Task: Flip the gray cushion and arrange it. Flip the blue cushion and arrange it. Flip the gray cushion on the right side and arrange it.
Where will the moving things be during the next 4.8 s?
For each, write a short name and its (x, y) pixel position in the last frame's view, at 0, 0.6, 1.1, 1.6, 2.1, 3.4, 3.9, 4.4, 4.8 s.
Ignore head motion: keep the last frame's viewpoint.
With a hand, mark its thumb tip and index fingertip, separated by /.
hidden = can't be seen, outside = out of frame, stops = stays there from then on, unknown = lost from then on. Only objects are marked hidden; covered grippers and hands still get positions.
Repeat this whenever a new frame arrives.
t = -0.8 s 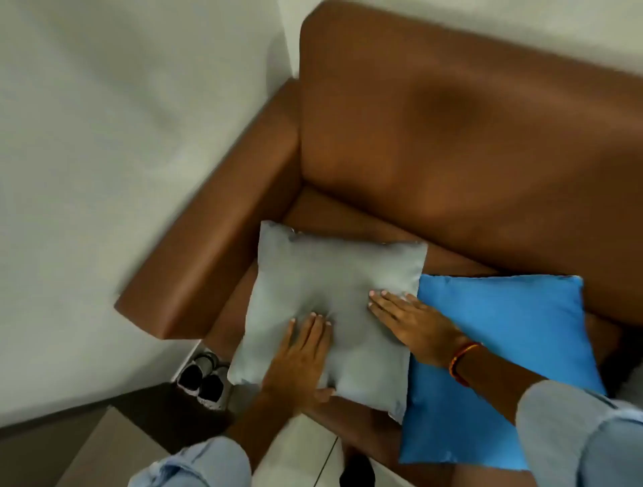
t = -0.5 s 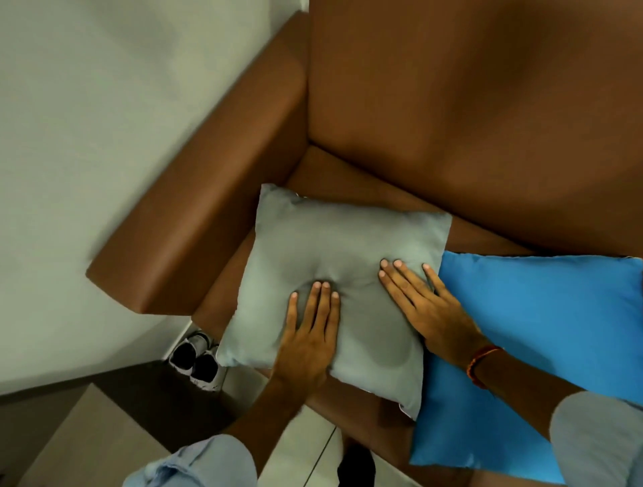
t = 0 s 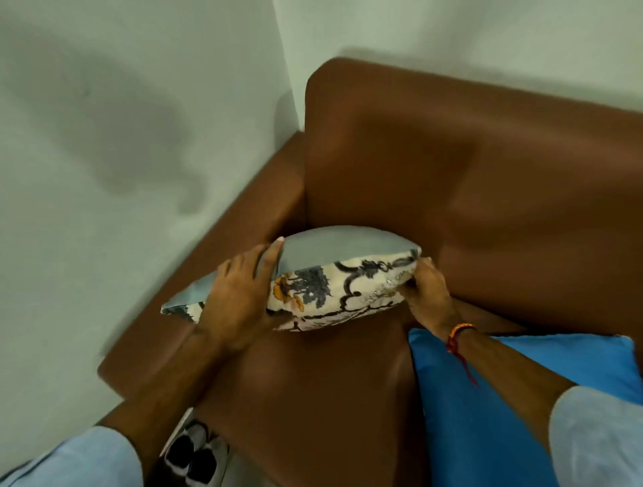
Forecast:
gray cushion with cream floral face: (306, 279) (386, 222) (359, 225) stops
blue cushion with fan-patterned face: (512, 412) (512, 412) (512, 412) (565, 468) outside outside stops
left hand: (300, 318)/(278, 241) (354, 217)/(338, 180) (426, 354)/(468, 295) (468, 477)/(511, 425) outside/(602, 298) outside outside outside outside
right hand: (396, 280)/(393, 262) (447, 196)/(457, 200) (513, 389)/(523, 314) outside outside outside outside outside outside

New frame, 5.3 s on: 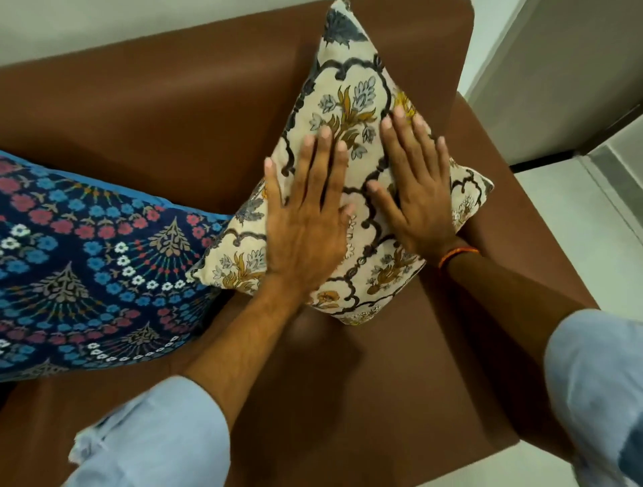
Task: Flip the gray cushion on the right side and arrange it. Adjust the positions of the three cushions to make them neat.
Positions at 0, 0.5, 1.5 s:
gray cushion with cream floral face: (347, 191) (327, 207) (327, 207)
left hand: (351, 197)/(332, 144) (158, 234)/(111, 186) outside
right hand: (372, 174)/(389, 120) (241, 183)/(250, 123) outside

